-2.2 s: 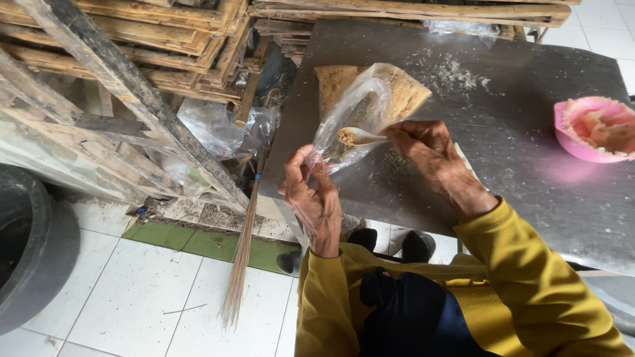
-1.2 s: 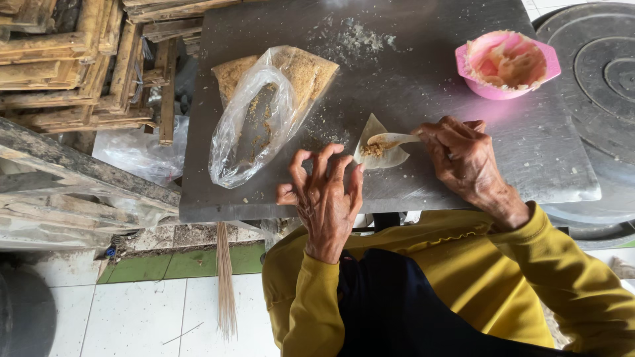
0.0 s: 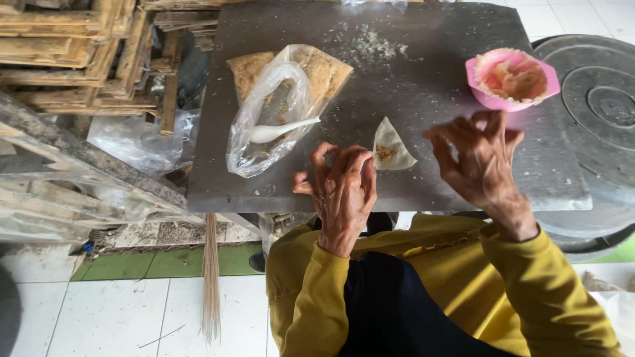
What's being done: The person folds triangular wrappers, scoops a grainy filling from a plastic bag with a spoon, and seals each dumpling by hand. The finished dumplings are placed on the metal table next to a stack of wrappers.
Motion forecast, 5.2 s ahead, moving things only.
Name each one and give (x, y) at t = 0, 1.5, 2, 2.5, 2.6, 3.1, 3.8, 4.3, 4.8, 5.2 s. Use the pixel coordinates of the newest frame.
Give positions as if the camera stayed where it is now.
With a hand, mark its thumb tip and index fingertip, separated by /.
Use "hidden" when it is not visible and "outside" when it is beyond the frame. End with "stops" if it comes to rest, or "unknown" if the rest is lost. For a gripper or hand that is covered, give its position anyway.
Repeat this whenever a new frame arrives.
left hand: (371, 162)/(369, 158) (385, 162)/(384, 157) (385, 165)/(385, 160) (385, 168)/(382, 163) (385, 166)/(381, 164) (380, 169)/(381, 164) (382, 167)/(382, 163) (379, 168)/(382, 162) (380, 173)/(381, 167) (381, 174)/(379, 166)
right hand: (435, 141)/(428, 135) (414, 165)/(431, 156) (406, 159)/(412, 152) (406, 166)/(411, 152) (409, 161)/(416, 147) (399, 154)/(403, 146) (396, 179)/(398, 157) (388, 170)/(388, 148) (392, 179)/(394, 160) (391, 171)/(395, 156)

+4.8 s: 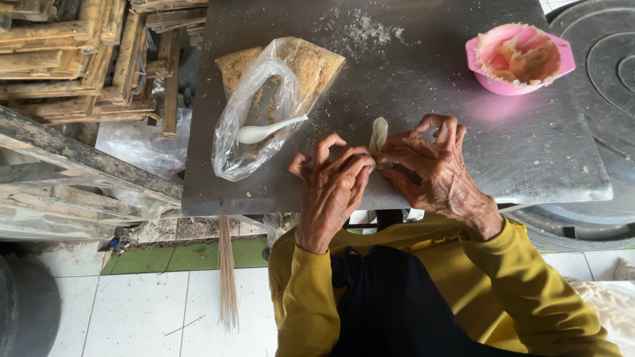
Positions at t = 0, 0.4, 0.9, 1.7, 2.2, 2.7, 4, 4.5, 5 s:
right hand: (382, 177)/(382, 157) (381, 169)/(383, 153) (389, 167)/(385, 155) (391, 166)/(386, 154) (383, 172)/(386, 161) (393, 170)/(388, 159) (387, 166)/(386, 155) (384, 167)/(385, 153) (389, 160)/(384, 148)

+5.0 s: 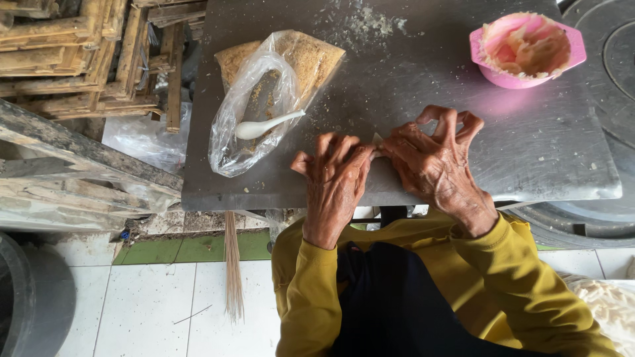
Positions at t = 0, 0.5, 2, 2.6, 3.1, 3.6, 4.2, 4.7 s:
triangular dumpling wrapper: (377, 146) (377, 148) (371, 119) (367, 123) hidden hidden hidden hidden
left hand: (371, 161)/(370, 151) (367, 159)/(369, 144) (340, 150)/(303, 116) (397, 274)/(397, 258) (402, 301)/(399, 293) (403, 268)/(392, 267) (431, 208)/(411, 200) (407, 207)/(388, 191)
right hand: (389, 155)/(383, 142) (389, 154)/(381, 137) (374, 141)/(377, 90) (380, 141)/(367, 129) (295, 202)/(288, 190) (482, 201)/(477, 183) (523, 137)/(534, 113) (518, 149)/(533, 127)

